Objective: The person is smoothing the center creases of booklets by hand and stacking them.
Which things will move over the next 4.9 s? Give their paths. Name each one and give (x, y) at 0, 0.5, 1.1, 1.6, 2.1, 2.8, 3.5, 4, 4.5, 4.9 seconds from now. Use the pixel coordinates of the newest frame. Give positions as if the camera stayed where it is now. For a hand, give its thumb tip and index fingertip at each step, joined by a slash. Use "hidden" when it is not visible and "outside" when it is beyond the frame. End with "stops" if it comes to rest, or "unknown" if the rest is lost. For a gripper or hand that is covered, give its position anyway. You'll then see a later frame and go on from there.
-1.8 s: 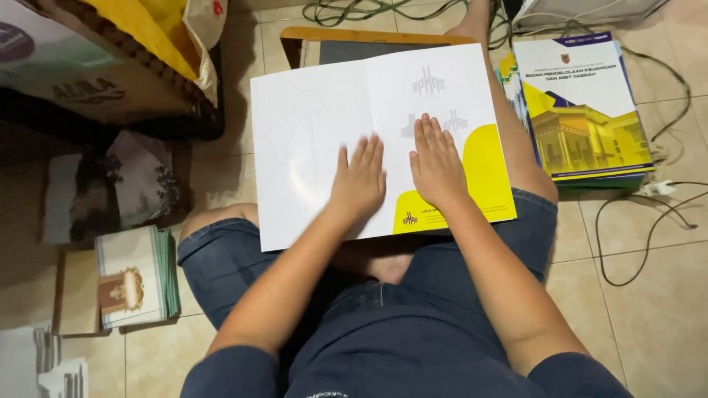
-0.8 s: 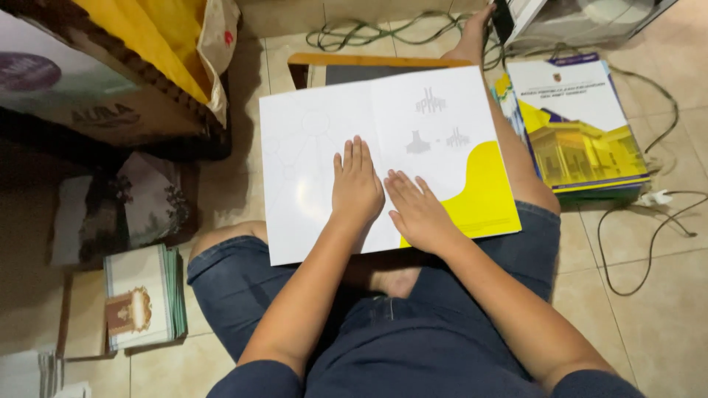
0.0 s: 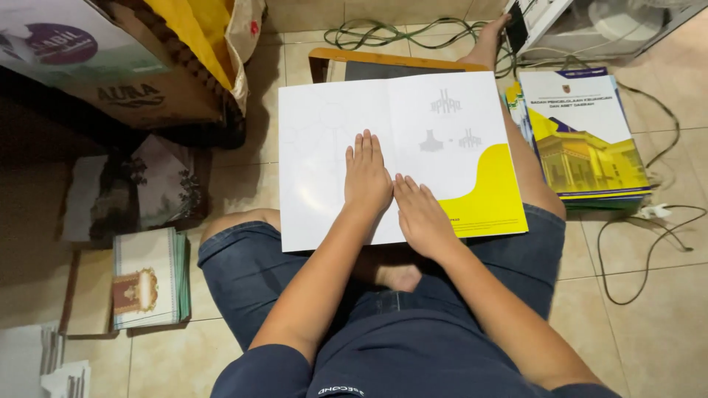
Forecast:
left hand: (376, 168)/(373, 137) (374, 167)/(371, 138) (390, 144)/(384, 122) (395, 152)/(389, 127) (398, 136)/(391, 112) (402, 195)/(398, 169) (403, 181)/(396, 154) (392, 106)/(381, 80) (377, 172)/(370, 145) (374, 170)/(368, 143)
right hand: (403, 205)/(394, 179) (389, 106)/(383, 82) (416, 156)/(424, 132) (417, 157)/(424, 133) (418, 157)/(426, 133) (419, 157)/(426, 134) (418, 160)/(427, 134) (418, 161)/(428, 135) (408, 172)/(412, 147) (389, 115)/(377, 92)

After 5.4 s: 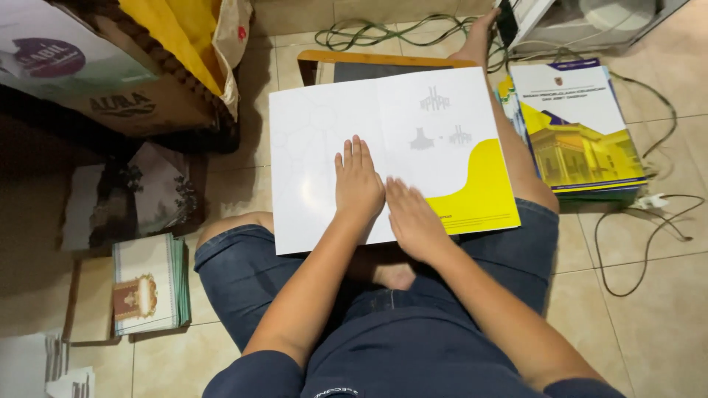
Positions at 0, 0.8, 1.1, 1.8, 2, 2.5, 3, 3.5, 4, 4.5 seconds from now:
white and yellow booklet with building cover: (576, 125) (576, 125) (576, 125) (572, 127) (573, 129) (572, 93) (451, 146) (452, 160) (451, 146) (448, 146)
left hand: (371, 174)/(362, 145) (380, 118)/(377, 96) (385, 160)/(385, 137) (383, 161)/(384, 140) (382, 162)/(384, 140) (383, 162)/(382, 140) (392, 168)/(381, 140) (393, 168)/(380, 140) (404, 171)/(384, 142) (406, 182)/(388, 145)
right hand: (394, 209)/(386, 184) (427, 177)/(425, 165) (436, 174)/(433, 161) (538, 178)/(566, 166) (543, 180)/(563, 173) (581, 153)/(581, 158) (514, 168)/(531, 156) (509, 199)/(528, 196) (505, 185)/(519, 162) (504, 184)/(517, 160)

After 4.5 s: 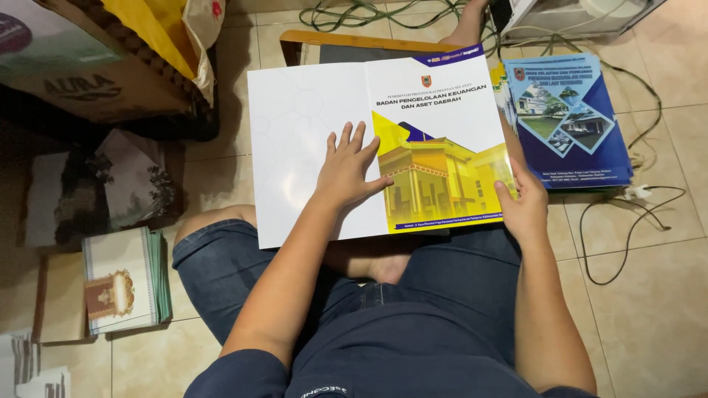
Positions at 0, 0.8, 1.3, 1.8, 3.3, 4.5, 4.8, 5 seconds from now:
white and yellow booklet with building cover: (440, 142) (442, 142) (438, 130) (374, 154) stops
left hand: (395, 179)/(377, 139) (392, 181)/(377, 140) (384, 157)/(380, 138) (216, 127)/(232, 111) (352, 159)/(350, 128) stops
right hand: (496, 183)/(510, 158) (521, 176)/(513, 157) (449, 174)/(445, 165) (370, 200)/(373, 165) (366, 118)/(356, 88) (362, 147)/(365, 115) (359, 137)/(362, 107) (352, 94)/(359, 67)

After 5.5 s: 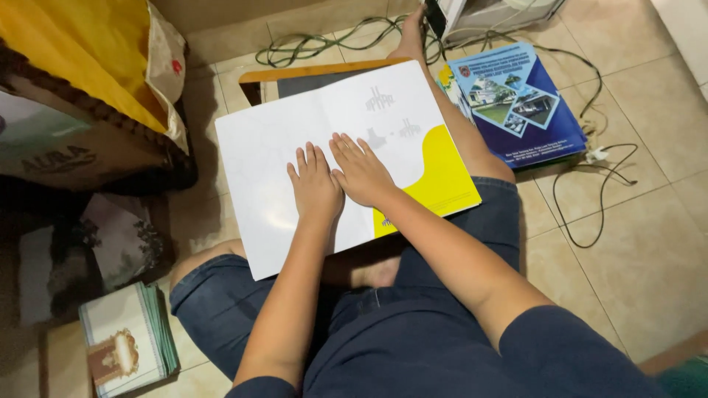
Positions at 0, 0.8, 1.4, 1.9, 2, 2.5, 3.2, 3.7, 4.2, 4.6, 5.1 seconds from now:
left hand: (330, 174)/(319, 151) (328, 172)/(318, 150) (342, 118)/(329, 98) (367, 207)/(355, 181) (366, 209)/(354, 184) (339, 120)/(323, 101) (332, 161)/(326, 136) (331, 158)/(325, 135) stops
right hand: (333, 171)/(331, 143) (368, 135)/(368, 112) (370, 134)/(369, 113) (367, 134)/(367, 113) (367, 135)/(367, 114) (369, 134)/(369, 114) (355, 197)/(343, 171) (347, 163)/(332, 140) (338, 136)/(325, 115) (350, 176)/(340, 151) (333, 129)/(323, 106)

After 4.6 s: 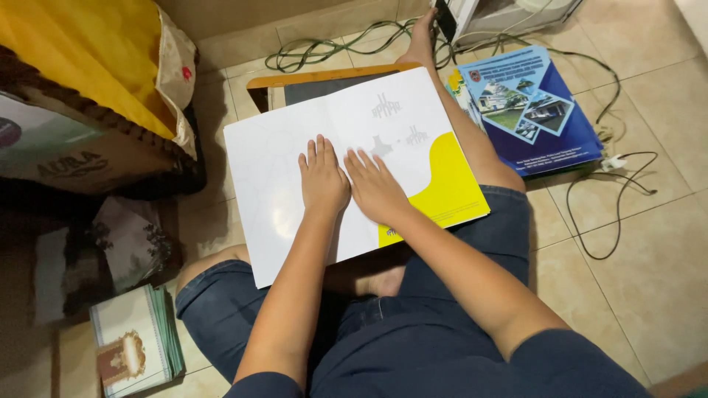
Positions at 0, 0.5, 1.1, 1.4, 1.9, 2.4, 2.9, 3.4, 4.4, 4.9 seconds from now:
left hand: (334, 167)/(326, 144) (333, 167)/(325, 143) (335, 170)/(327, 144) (332, 169)/(325, 144) (332, 165)/(326, 142) (331, 165)/(326, 140) (336, 166)/(327, 142) (354, 147)/(343, 124) (349, 129)/(336, 110) (371, 216)/(360, 191)
right hand: (355, 186)/(346, 160) (339, 137)/(329, 114) (364, 202)/(345, 177) (338, 140)/(322, 114) (356, 184)/(343, 158) (340, 125)/(329, 102) (372, 157)/(370, 132) stops

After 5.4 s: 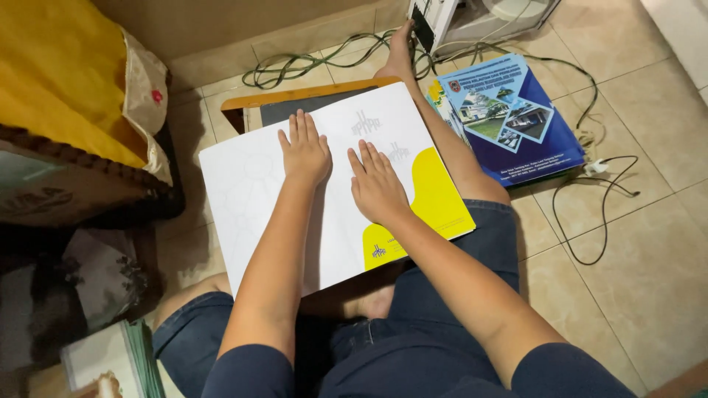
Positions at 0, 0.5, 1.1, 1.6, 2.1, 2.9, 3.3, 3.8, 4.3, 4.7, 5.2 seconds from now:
left hand: (321, 138)/(307, 119) (309, 200)/(298, 173) (311, 202)/(301, 175) (308, 203)/(301, 174) (314, 201)/(300, 175) (310, 199)/(298, 175) (328, 178)/(307, 158) (315, 161)/(304, 140) (322, 173)/(313, 149) (323, 172)/(308, 150) (328, 184)/(317, 158)
right hand: (354, 179)/(350, 152) (348, 185)/(346, 156) (314, 169)/(301, 145) (324, 175)/(304, 153) (330, 206)/(314, 180) (322, 160)/(315, 137) (348, 178)/(353, 151) stops

